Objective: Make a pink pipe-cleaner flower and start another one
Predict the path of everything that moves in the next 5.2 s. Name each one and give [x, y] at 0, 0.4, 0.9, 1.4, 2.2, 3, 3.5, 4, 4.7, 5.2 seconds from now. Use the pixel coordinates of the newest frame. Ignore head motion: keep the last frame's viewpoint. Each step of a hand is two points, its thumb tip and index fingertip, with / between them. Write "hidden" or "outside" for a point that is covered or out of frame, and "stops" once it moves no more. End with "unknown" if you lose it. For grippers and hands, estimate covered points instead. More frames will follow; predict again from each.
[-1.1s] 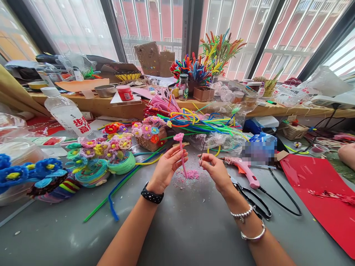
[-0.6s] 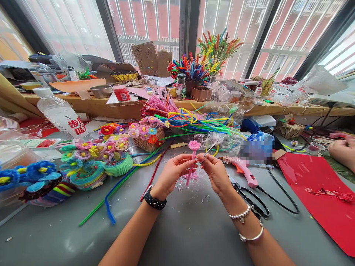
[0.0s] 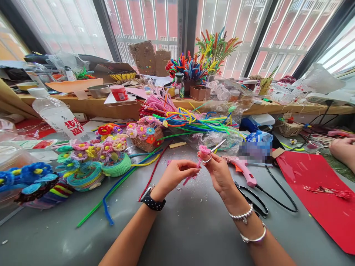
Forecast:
pink pipe-cleaner flower with stem: [200, 162] [185, 151] [179, 144] [170, 139] [170, 141] [166, 141] [163, 141] [169, 141] [168, 143] [163, 142]
small metal scissors: [213, 151] [208, 152] [194, 158] [188, 167] [182, 178] [181, 174] [182, 173] stops
left hand: [200, 171]/[201, 171] [188, 158]/[189, 156] [184, 154]/[186, 151] [175, 150]/[176, 147] [175, 150]/[176, 146] [171, 148]/[171, 144] [169, 147]/[168, 143] [173, 149]/[174, 144] [174, 149]/[174, 146] [169, 147]/[169, 144]
right hand: [202, 154]/[200, 152] [204, 152]/[198, 158] [186, 165]/[186, 171] [182, 179]/[183, 185] [176, 191]/[180, 193] [177, 182]/[185, 190] [179, 179]/[188, 188] [183, 182]/[183, 188] [177, 181]/[188, 188] [179, 178]/[189, 185]

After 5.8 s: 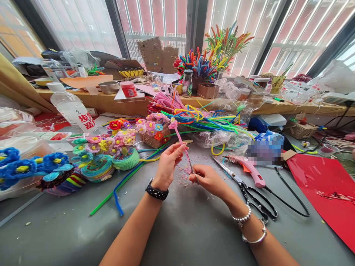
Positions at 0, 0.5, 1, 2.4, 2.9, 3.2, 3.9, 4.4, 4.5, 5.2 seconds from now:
small metal scissors: [192, 171] [192, 168] [194, 166] [201, 159] [197, 164] [193, 174] [192, 172] [192, 172] [192, 172] [191, 167]
left hand: [185, 148]/[186, 145] [181, 146]/[182, 143] [181, 146]/[181, 142] [192, 151]/[191, 150] [185, 147]/[185, 146] [185, 146]/[185, 145] [182, 145]/[182, 145] [184, 147]/[185, 147] [186, 148]/[186, 148] [184, 146]/[187, 144]
right hand: [186, 175]/[198, 182] [186, 176]/[198, 182] [192, 169]/[198, 183] [193, 168]/[202, 175] [194, 170]/[195, 182] [194, 182]/[191, 187] [185, 177]/[197, 188] [189, 180]/[198, 186] [189, 179]/[198, 186] [184, 173]/[199, 180]

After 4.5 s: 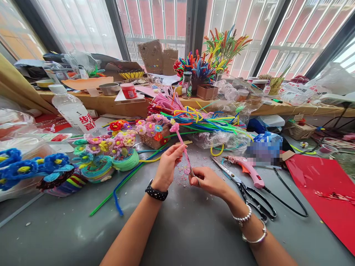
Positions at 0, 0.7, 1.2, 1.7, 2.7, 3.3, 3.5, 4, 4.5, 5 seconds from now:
pink pipe-cleaner flower with stem: [180, 140] [182, 139] [191, 138] [194, 142] [194, 141] [196, 140] [191, 140] [192, 140] [192, 140] [195, 138]
small metal scissors: [191, 172] [191, 168] [194, 161] [196, 165] [195, 163] stops
left hand: [185, 148]/[186, 148] [184, 146]/[187, 145] [196, 155]/[192, 161] [196, 157]/[194, 163] [196, 156]/[194, 164] [197, 157]/[193, 166] [194, 155]/[190, 163] [195, 156]/[191, 165] [194, 157]/[190, 165] [195, 159]/[191, 167]
right hand: [188, 179]/[197, 186] [183, 173]/[198, 180] [188, 166]/[200, 176] [199, 167]/[193, 180] [196, 166]/[193, 178] [197, 167]/[194, 179] [191, 167]/[195, 178] [196, 168]/[194, 179] [192, 166]/[197, 178] [199, 166]/[195, 181]

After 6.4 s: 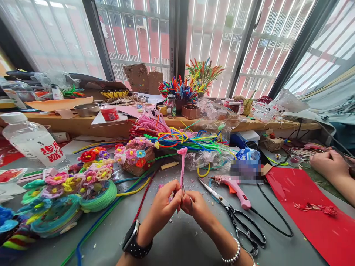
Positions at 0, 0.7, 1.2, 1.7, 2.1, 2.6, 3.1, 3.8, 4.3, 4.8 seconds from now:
left hand: [183, 191]/[179, 200] [187, 192]/[181, 202] [180, 184]/[177, 195] [180, 185]/[175, 197] [182, 186]/[177, 199] [183, 187]/[177, 200] [183, 188]/[178, 201] [182, 188]/[179, 202] [185, 191]/[181, 205] [183, 189]/[178, 203]
right hand: [185, 197]/[180, 212] [183, 194]/[185, 210] [175, 201]/[184, 214] [176, 198]/[186, 211] [182, 200]/[185, 212] [183, 200]/[187, 210] [183, 198]/[187, 209] [187, 197]/[186, 210] [186, 198]/[186, 209] [183, 198]/[187, 210]

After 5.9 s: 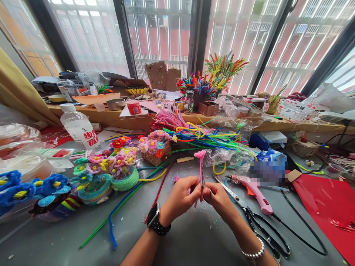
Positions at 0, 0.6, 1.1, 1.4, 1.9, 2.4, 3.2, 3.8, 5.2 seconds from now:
pink pipe-cleaner flower with stem: [201, 170] [200, 169] [203, 169] [201, 169] [203, 170] [201, 165] [193, 160] [188, 158] [174, 157]
small metal scissors: [204, 183] [204, 181] [205, 181] [204, 179] [206, 179] [205, 177] [204, 179] [202, 182] [192, 191]
left hand: [202, 185]/[199, 198] [199, 182]/[197, 194] [203, 185]/[200, 197] [204, 185]/[198, 196] [204, 185]/[200, 196] [201, 179]/[202, 191] [198, 175]/[195, 179] [190, 169]/[192, 171] [180, 165]/[181, 166]
right hand: [205, 189]/[204, 201] [203, 187]/[205, 199] [206, 187]/[206, 197] [201, 185]/[206, 197] [205, 185]/[204, 196] [204, 182]/[204, 195] [194, 186]/[195, 191] [202, 187]/[203, 198] [184, 200]/[199, 207]

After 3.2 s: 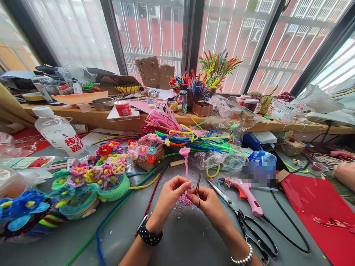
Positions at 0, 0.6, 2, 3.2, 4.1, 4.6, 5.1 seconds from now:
pink pipe-cleaner flower with stem: [186, 168] [182, 165] [167, 165] [168, 164] [171, 167] [174, 167] [171, 167]
small metal scissors: [197, 187] [196, 192] [186, 200] [188, 200] [185, 208] stops
left hand: [192, 183]/[189, 188] [183, 178]/[186, 179] [174, 173]/[174, 174] [175, 174]/[174, 175] [177, 175]/[175, 180] stops
right hand: [188, 196]/[188, 200] [195, 198]/[197, 207] [177, 210]/[193, 216] [181, 209]/[192, 211] [182, 222]/[190, 226] [185, 222]/[193, 225] [175, 216]/[192, 221]

